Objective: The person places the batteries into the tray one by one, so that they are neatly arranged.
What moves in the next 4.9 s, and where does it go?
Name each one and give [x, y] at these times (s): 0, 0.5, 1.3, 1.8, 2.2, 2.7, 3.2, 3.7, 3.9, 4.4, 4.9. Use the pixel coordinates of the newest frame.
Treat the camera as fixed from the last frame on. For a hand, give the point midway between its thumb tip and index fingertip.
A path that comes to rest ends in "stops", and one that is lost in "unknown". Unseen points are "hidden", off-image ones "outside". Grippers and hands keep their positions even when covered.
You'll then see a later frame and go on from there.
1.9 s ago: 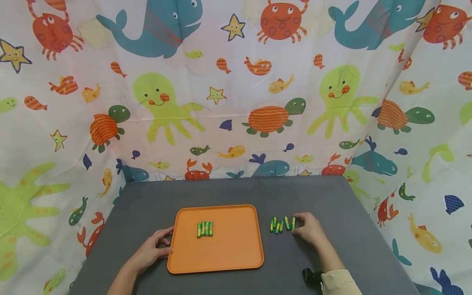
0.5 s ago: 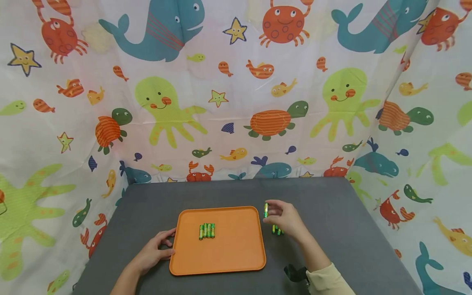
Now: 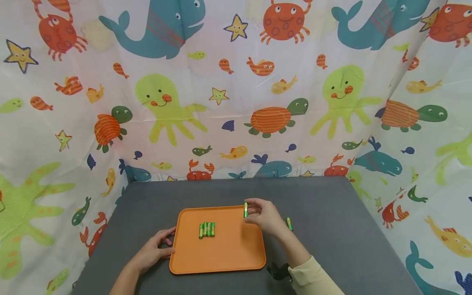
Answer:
green and yellow battery: [246, 210] [232, 211] [222, 223] [217, 226] stops
right hand: [246, 209] [232, 210] [223, 222] [220, 225] [223, 222] [238, 210] [261, 203] [285, 210] [291, 214] [291, 222] [292, 221]

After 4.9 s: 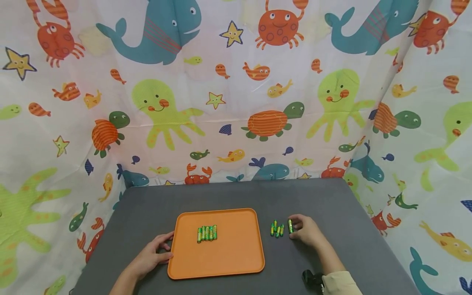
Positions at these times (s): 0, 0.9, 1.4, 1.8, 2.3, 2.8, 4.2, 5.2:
green and yellow battery: [291, 226] [262, 213] [242, 215] [229, 220] [223, 230] stops
right hand: [290, 226] [262, 213] [242, 215] [230, 220] [223, 229] [221, 229] [262, 211] [284, 228]

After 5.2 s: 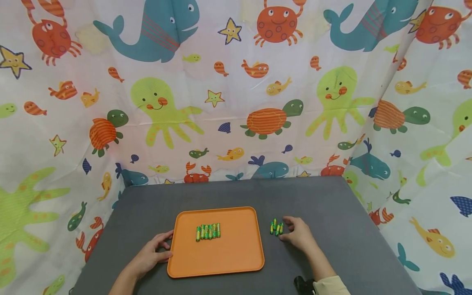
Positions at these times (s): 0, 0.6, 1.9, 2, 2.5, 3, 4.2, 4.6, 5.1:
green and yellow battery: [281, 229] [285, 228] [254, 215] [250, 216] [238, 219] [228, 224] [222, 229] stops
right hand: [283, 227] [284, 227] [254, 215] [251, 216] [238, 218] [229, 224] [227, 224] [238, 215] [258, 213]

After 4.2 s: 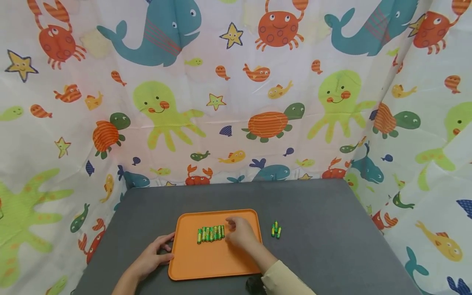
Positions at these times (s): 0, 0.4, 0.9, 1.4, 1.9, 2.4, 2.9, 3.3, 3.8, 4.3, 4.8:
green and yellow battery: [279, 233] [279, 233] [279, 233] [279, 233] [279, 233] [279, 232] [278, 225] [269, 220] [255, 218] [238, 219] [230, 227]
right hand: [228, 226] [239, 217] [259, 215] [278, 221] [280, 229] [279, 231] [278, 224] [269, 219] [255, 216] [238, 219] [230, 227]

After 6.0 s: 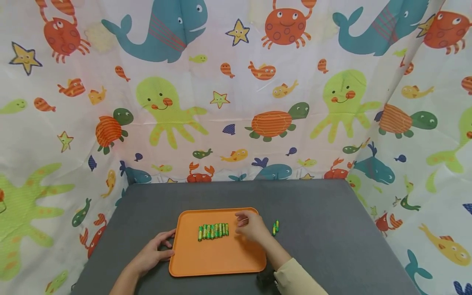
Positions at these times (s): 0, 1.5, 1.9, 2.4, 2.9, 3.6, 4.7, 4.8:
green and yellow battery: [277, 225] [277, 226] [278, 229] [282, 219] [263, 214] [239, 218] [230, 228] [230, 228]
right hand: [237, 221] [278, 226] [278, 228] [281, 218] [263, 213] [239, 216] [234, 225] [236, 223]

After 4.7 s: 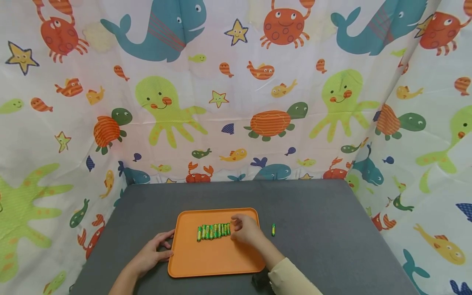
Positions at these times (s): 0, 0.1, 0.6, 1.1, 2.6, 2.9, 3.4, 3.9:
green and yellow battery: [274, 229] [274, 229] [274, 229] [274, 229] [266, 220] [249, 219] [236, 224] [232, 228]
right hand: [233, 225] [235, 223] [253, 215] [269, 221] [266, 220] [251, 219] [238, 224] [233, 227]

